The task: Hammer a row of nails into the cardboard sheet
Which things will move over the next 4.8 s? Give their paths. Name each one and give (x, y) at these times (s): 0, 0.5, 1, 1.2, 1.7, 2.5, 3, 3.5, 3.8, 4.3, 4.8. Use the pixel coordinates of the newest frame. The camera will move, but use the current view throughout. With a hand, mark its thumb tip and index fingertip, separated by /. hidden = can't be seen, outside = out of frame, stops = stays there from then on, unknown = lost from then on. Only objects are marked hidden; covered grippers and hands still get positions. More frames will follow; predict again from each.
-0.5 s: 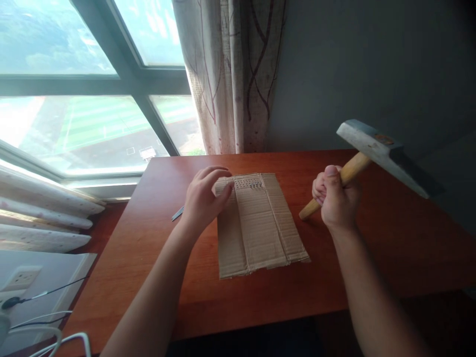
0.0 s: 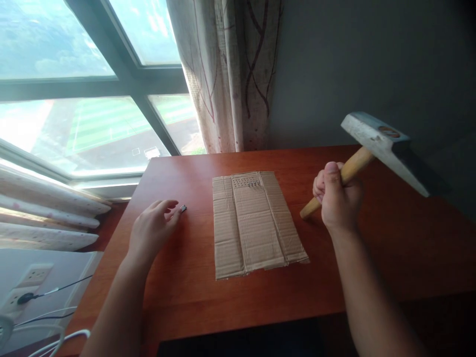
hammer with wooden handle: (359, 161) (345, 161) (349, 160) (353, 161) (359, 161) (362, 162) (367, 162) (360, 162) (360, 162) (358, 162) (284, 172)
steel nail: hidden hidden hidden hidden (179, 214) (221, 191) (246, 183) stops
left hand: (181, 209)/(178, 207) (180, 213)/(178, 216) (181, 213)/(179, 215) (182, 213)/(180, 215) (183, 212)/(180, 216) (218, 193)/(216, 190) (242, 182)/(244, 182) stops
right hand: (331, 164)/(331, 190) (320, 166)/(323, 190) (323, 165)/(325, 189) (326, 165)/(328, 191) (331, 165)/(332, 191) (335, 166)/(334, 191) (336, 165)/(337, 191) (330, 166)/(332, 192) (332, 166)/(333, 192) (328, 165)/(331, 191) (280, 181)/(298, 191)

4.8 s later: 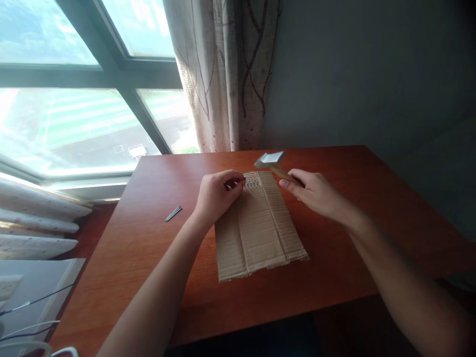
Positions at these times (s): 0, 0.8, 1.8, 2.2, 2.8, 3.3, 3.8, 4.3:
hammer with wooden handle: (283, 173) (268, 166) (264, 175) (263, 177) (320, 153) (349, 158) (361, 160) (359, 160)
left hand: (241, 184)/(244, 184) (242, 184)/(245, 184) (243, 191)/(242, 185) (243, 191)/(242, 185) (243, 192)/(242, 186) (243, 191)/(242, 186) (184, 196)/(184, 195) (177, 212)/(175, 214)
right hand: (279, 181)/(296, 191) (270, 176)/(290, 190) (267, 183)/(284, 196) (264, 185)/(283, 198) (300, 159)/(311, 177) (325, 159)/(325, 183) (334, 160)/(331, 183) (331, 159)/(329, 182)

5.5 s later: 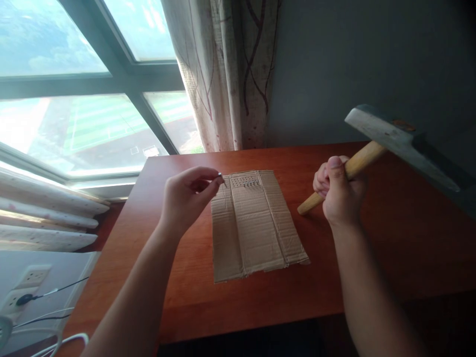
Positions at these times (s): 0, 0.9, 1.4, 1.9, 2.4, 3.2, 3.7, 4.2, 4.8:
hammer with wooden handle: (367, 155) (368, 156) (368, 157) (366, 157) (316, 156) (259, 170) (263, 168) (261, 173) (257, 178)
steel nail: (223, 181) (240, 182) stops
left hand: (221, 183)/(218, 180) (237, 182)/(238, 183) (238, 183)/(238, 183) (238, 183)/(238, 183) (238, 183)/(239, 184) (240, 183)/(242, 183) (240, 184)/(242, 183) (240, 190)/(240, 182) (240, 191)/(236, 181)
right hand: (334, 158)/(333, 183) (332, 159)/(333, 185) (332, 160)/(333, 185) (331, 160)/(331, 184) (299, 162)/(310, 180) (262, 175)/(280, 193) (263, 173)/(279, 193) (263, 179)/(279, 196) (259, 182)/(277, 199)

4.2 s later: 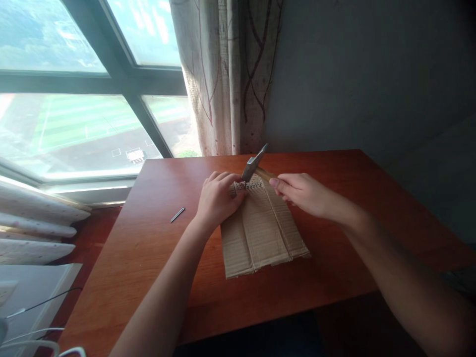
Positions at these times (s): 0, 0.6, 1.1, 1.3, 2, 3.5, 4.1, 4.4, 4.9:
hammer with wooden handle: (266, 176) (261, 180) (262, 178) (287, 169) (341, 159) (341, 155) stops
steel nail: (178, 215) (178, 215) (178, 215) (178, 215) hidden (183, 211) (192, 204) (231, 182) (242, 184)
left hand: (243, 192)/(243, 184) (242, 193)/(239, 183) (243, 193)/(239, 185) (243, 194)/(240, 185) (220, 178)/(218, 173) (182, 213)/(179, 218) (193, 206)/(192, 205) (229, 185)/(228, 183) (238, 185)/(239, 184)
right hand: (268, 181)/(281, 197) (264, 184)/(279, 200) (266, 183)/(281, 198) (278, 174)/(297, 187) (320, 160)/(323, 183) stops

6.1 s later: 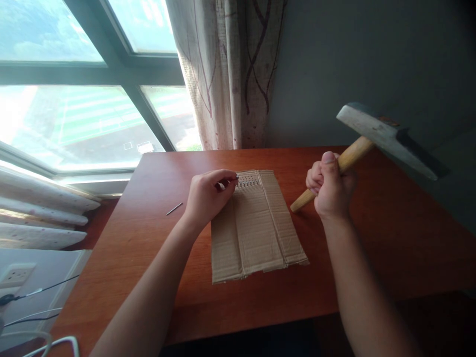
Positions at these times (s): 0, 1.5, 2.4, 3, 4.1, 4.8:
hammer with wooden handle: (356, 151) (345, 154) (258, 170) (260, 167) (260, 172) (257, 178)
left hand: (234, 182)/(236, 182) (235, 183)/(237, 182) (235, 183)/(238, 182) (234, 184)/(238, 183) (239, 192)/(237, 182) (240, 194)/(238, 182)
right hand: (327, 152)/(329, 180) (321, 155)/(323, 181) (255, 183)/(279, 196) (254, 178)/(280, 191) (258, 183)/(279, 195) (256, 188)/(275, 200)

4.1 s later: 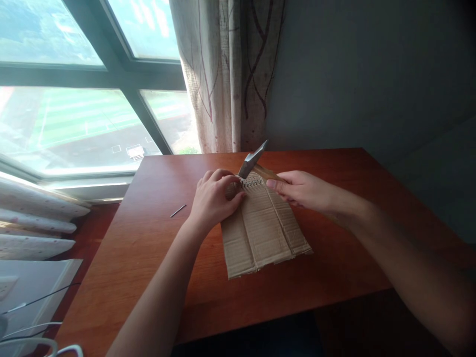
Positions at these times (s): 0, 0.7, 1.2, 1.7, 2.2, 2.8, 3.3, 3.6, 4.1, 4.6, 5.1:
hammer with wooden handle: (265, 174) (261, 179) (269, 170) (330, 159) (349, 159) (367, 161) (363, 160) (365, 160) (369, 161) (370, 161) (346, 156)
steel nail: (178, 211) (178, 211) (178, 211) (178, 211) (181, 210) (184, 208) (225, 183) (241, 181) stops
left hand: (243, 193)/(240, 183) (243, 195)/(241, 184) (244, 195)/(242, 185) (243, 194)/(242, 185) (211, 180)/(210, 176) (182, 208)/(181, 212) (220, 186)/(218, 184) (236, 182)/(235, 180) (236, 183)/(236, 182) stops
right hand: (264, 183)/(283, 195) (261, 188)/(278, 199) (268, 178)/(285, 191) (310, 161)/(317, 182) (326, 162)/(328, 185) (342, 162)/(340, 186) (337, 163)/(338, 187) (338, 163)/(338, 186) (345, 162)/(342, 185) (347, 161)/(343, 186) (323, 161)/(327, 184)

